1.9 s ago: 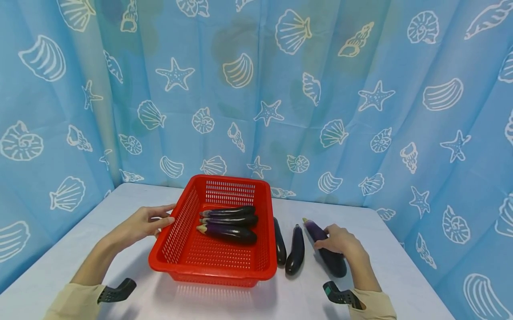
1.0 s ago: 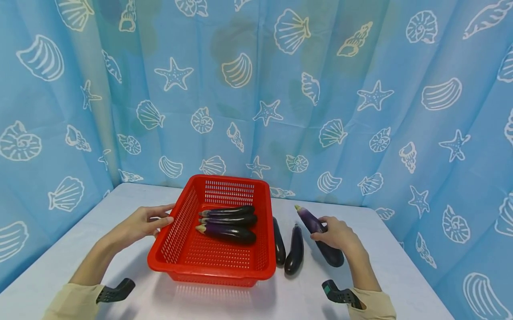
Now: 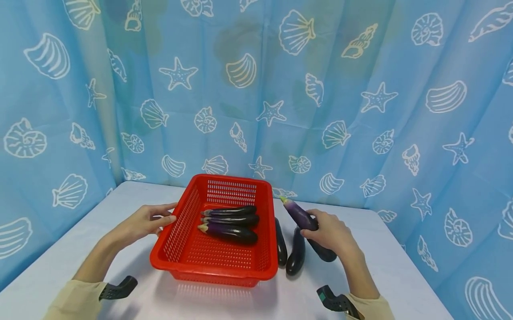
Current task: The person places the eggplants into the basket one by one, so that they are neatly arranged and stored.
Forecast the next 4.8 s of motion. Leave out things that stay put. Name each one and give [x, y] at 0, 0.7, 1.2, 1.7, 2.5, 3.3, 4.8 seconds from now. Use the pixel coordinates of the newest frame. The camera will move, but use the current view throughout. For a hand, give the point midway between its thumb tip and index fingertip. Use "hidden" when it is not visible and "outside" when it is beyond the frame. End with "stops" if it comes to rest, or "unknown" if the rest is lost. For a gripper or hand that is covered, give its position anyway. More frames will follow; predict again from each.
large purple eggplant: [309, 230] [299, 225] [294, 223] [284, 219] [262, 214] [237, 215] [228, 237]
right hand: [306, 221] [295, 218] [289, 217] [281, 216] [262, 214] [239, 214] [228, 233]

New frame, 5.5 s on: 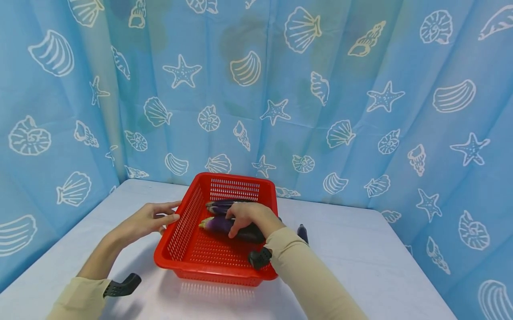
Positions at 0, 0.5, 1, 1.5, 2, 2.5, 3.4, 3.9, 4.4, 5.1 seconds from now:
right hand: [233, 225] [237, 228] [243, 228] [246, 228] [247, 228] [247, 224] [258, 214] [269, 216] [278, 219] [289, 225]

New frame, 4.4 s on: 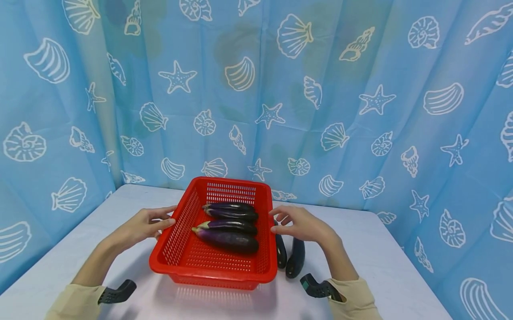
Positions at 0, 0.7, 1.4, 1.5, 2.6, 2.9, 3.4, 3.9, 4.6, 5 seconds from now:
dark slender eggplant: [297, 254] [297, 254] [297, 254] [297, 254] [296, 254] [297, 254] [302, 253] [306, 254] [315, 255] [315, 255]
right hand: [274, 221] [284, 228] [290, 231] [290, 232] [297, 236] [297, 238] [302, 242] [307, 244] [315, 247] [313, 247]

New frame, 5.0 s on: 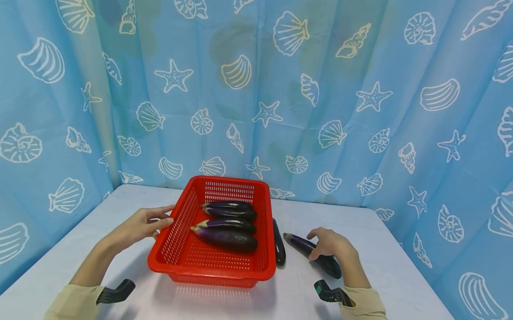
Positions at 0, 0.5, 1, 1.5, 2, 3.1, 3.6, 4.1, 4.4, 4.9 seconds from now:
dark slender eggplant: [313, 252] [315, 253] [315, 253] [317, 250] [316, 242] [297, 225] [274, 215] [250, 211] [240, 212] [233, 213]
right hand: [311, 245] [312, 246] [313, 246] [315, 243] [313, 236] [294, 221] [272, 213] [250, 207] [242, 207] [235, 210]

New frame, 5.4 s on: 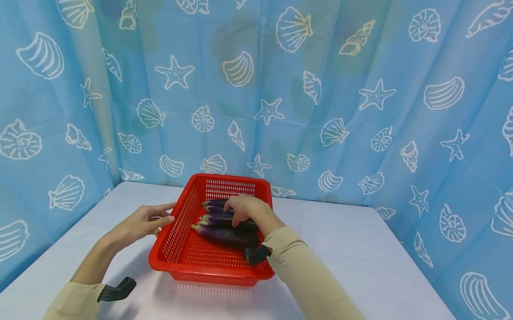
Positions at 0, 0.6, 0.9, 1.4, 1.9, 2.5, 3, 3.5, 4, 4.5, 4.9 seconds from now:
dark slender eggplant: [232, 220] [229, 228] [229, 231] [230, 231] [229, 232] [228, 236] stops
right hand: [235, 217] [232, 226] [232, 227] [235, 228] [242, 230] [245, 230] [242, 226] [245, 221] [250, 222] [259, 221] [267, 222]

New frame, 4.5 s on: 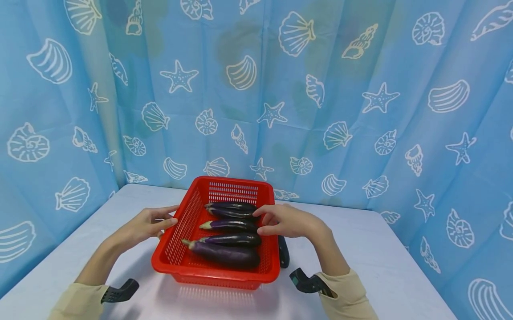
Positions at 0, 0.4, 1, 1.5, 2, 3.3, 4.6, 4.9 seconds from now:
dark slender eggplant: [283, 247] [283, 247] [283, 247] [283, 247] [283, 247] [283, 245] [313, 253] [313, 254]
right hand: [261, 224] [269, 225] [276, 227] [280, 229] [282, 231] [280, 230] [310, 246] [308, 246]

